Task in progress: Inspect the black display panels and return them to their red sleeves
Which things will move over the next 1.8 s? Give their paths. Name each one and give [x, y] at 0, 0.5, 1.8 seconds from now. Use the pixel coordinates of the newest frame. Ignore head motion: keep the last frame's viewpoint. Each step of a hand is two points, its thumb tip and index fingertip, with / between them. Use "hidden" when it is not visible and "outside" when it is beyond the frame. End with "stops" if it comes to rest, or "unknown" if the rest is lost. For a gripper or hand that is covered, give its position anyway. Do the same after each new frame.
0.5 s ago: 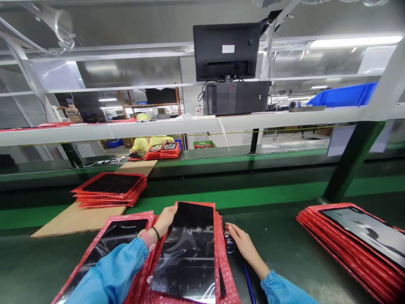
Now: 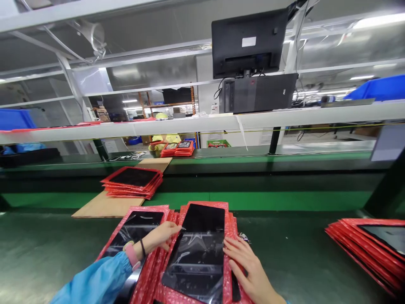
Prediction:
black display panel with clear film: [197, 251] [159, 256] [119, 252]
black display panel with clear film: hidden [214, 254] [204, 254]
red bubble-wrap sleeve: [199, 253] [170, 257] [121, 254]
red bubble-wrap sleeve: hidden [219, 259] [209, 259]
left hand: [181, 224]/[179, 231] [156, 227]/[157, 217] [180, 240]/[179, 243]
right hand: [229, 263]/[219, 251] [237, 251]/[235, 260] [230, 248]/[230, 254]

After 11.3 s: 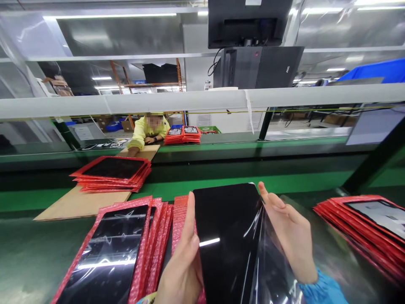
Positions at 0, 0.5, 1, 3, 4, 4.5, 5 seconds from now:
black display panel with clear film: hidden [237, 250] hidden [211, 256] [203, 275] [110, 257] [102, 265]
black display panel with clear film: hidden hidden hidden hidden hidden [210, 252] [220, 254]
red bubble-wrap sleeve: [182, 224] [182, 224] [182, 224] [182, 224] [221, 276] [127, 257] [113, 265]
left hand: [195, 227]/[192, 194] [211, 255]/[197, 193] outside/[203, 199] [188, 214]/[184, 208] unknown
right hand: [277, 200]/[279, 210] [273, 204]/[281, 207] [271, 203]/[284, 207] [238, 213]/[235, 208] [229, 262]/[219, 245] [233, 255]/[244, 258] [240, 250]/[251, 251]

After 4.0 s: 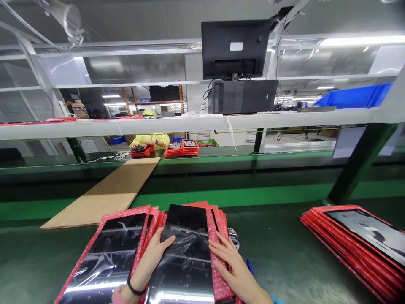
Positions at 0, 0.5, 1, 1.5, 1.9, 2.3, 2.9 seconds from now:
black display panel with clear film: [184, 255] [113, 252] [104, 262] [99, 258] stops
black display panel with clear film: hidden [199, 256] [208, 257] [209, 258] [210, 256] [211, 238] [201, 224]
red bubble-wrap sleeve: [196, 255] [126, 253] [114, 262] [109, 257] stops
right hand: [214, 262]/[206, 247] [220, 258]/[229, 262] [226, 254]/[235, 255] [221, 246]/[225, 242] [228, 234]/[218, 225] [234, 220]/[223, 204] [248, 196]/[225, 196]

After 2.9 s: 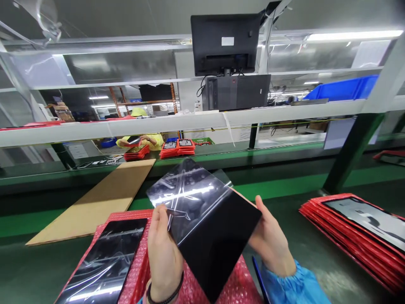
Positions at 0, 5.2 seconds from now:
black display panel with clear film: [206, 226] [233, 237]
right hand: [253, 194]/[229, 195] [279, 239]/[277, 256]

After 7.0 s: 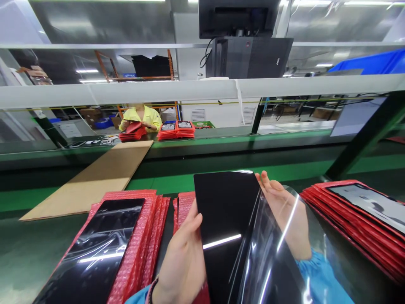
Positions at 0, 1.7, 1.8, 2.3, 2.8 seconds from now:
black display panel with clear film: [240, 241] [234, 241] [238, 236] [247, 232] [255, 232]
right hand: [270, 189]/[278, 188] [257, 184]/[260, 185] [263, 180]/[261, 181] [272, 182]/[277, 187] unknown

